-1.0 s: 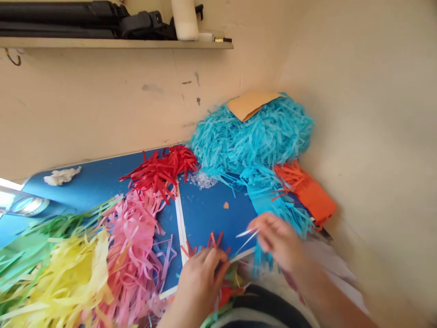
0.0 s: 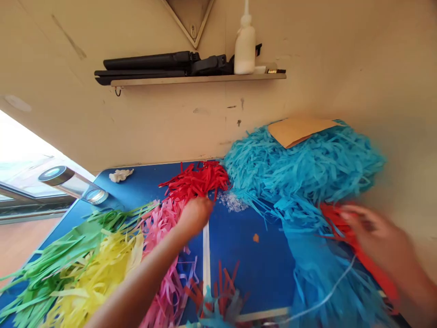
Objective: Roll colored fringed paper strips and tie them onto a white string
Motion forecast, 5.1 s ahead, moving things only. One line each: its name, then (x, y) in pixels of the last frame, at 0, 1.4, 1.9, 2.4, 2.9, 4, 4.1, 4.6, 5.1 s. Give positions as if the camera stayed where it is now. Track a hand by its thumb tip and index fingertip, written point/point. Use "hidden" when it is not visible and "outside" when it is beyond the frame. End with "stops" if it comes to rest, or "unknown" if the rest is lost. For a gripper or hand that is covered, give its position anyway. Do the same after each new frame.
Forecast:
red fringed paper strip: (197, 181) (201, 179) (203, 178) (205, 178) (205, 179) (203, 177) (201, 177) (167, 141) (161, 133)
left hand: (213, 214)/(214, 212) (198, 192)/(196, 189) (205, 188)/(202, 185) (204, 189)/(202, 187) (205, 189)/(202, 188) (202, 185)/(199, 180) (198, 181)/(194, 178) (154, 135)/(158, 135) (142, 119)/(151, 128)

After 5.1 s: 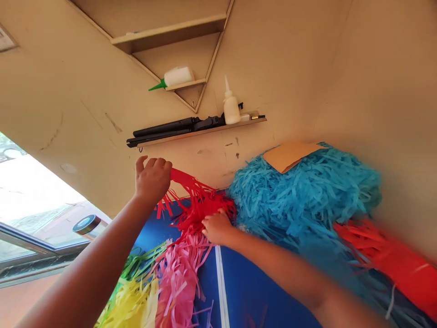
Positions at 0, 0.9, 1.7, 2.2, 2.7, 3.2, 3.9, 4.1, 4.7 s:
red fringed paper strip: (175, 176) (158, 173) (188, 263) (252, 280) (265, 288) (260, 279) (260, 281) (260, 282) (264, 279)
left hand: (162, 168)/(168, 173) (135, 173)/(147, 172) (160, 278)/(172, 255) (230, 307)/(240, 289) (254, 309)/(258, 297) (247, 300)/(252, 285) (244, 281)/(242, 291) (244, 279)/(241, 290) (251, 287)/(254, 290)

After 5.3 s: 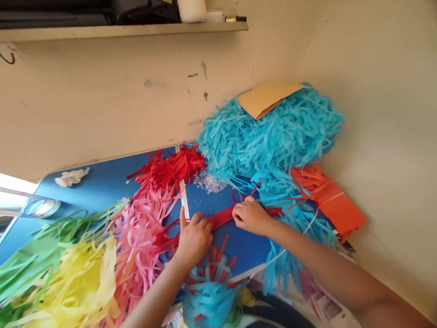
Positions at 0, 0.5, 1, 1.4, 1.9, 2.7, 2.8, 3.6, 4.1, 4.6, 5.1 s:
left hand: (210, 229)/(214, 228) (205, 223)/(206, 227) (206, 217)/(202, 226) (208, 222)/(212, 223) (209, 220)/(210, 224) (202, 221)/(202, 226) (203, 220)/(201, 227) (209, 220)/(210, 223) (202, 226)/(207, 226) (203, 222)/(202, 226) (208, 225)/(215, 224)
right hand: (236, 216)/(236, 219) (228, 215)/(231, 217) (229, 214)/(236, 216) (227, 217)/(229, 220) (221, 219)/(221, 216) (230, 211)/(233, 213) (229, 210)/(233, 213) (218, 217)/(221, 217) (226, 215)/(226, 219) (230, 213)/(233, 215) (221, 220)/(223, 222)

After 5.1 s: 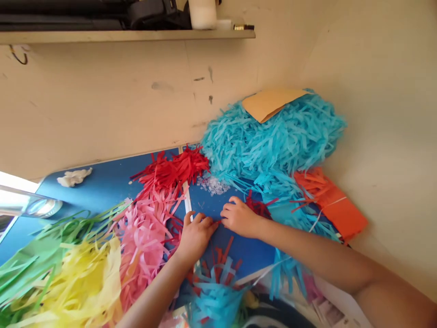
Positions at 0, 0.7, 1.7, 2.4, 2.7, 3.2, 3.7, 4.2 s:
red fringed paper strip: (219, 221) (243, 267) (222, 275) (218, 278) (221, 280) (226, 283) stops
left hand: (212, 227)/(219, 226) (209, 244)/(220, 243) (210, 256)/(213, 255) (216, 244)/(219, 244) (219, 244)/(225, 247) (226, 251)/(226, 254) (228, 255)/(232, 258) (233, 260)/(232, 262)
right hand: (226, 222)/(227, 224) (218, 253)/(221, 256) (215, 237)/(217, 236) (225, 236)/(222, 237) (226, 241)/(223, 240) (230, 253)/(230, 241) (235, 254)/(233, 255) (235, 253)/(238, 260)

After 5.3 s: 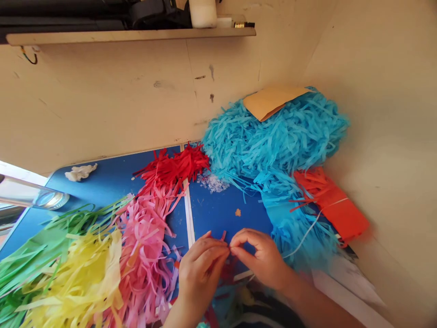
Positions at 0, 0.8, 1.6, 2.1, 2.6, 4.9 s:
white string: (307, 234) (307, 234) (302, 234) (308, 255) (248, 260) (294, 235)
red fringed paper strip: (225, 273) hidden (221, 256) (222, 265) (223, 276) (209, 292)
right hand: (233, 246)/(232, 253) (295, 258)/(286, 255) (280, 253)/(271, 249) (413, 196)/(429, 203) (242, 238)/(243, 248) (250, 209)/(251, 201)

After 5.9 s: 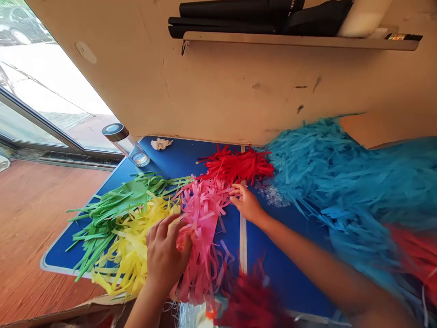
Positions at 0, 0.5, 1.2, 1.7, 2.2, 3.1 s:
left hand: (190, 231)/(191, 224) (200, 215)/(199, 220) (207, 218)/(202, 221) (212, 220)/(208, 220) (207, 219)/(208, 219) (210, 221)/(209, 222)
right hand: (231, 197)/(229, 187) (233, 204)/(230, 198) (213, 210)/(209, 221) (217, 212)/(211, 225) (213, 223)/(210, 225) (206, 222)/(214, 226)

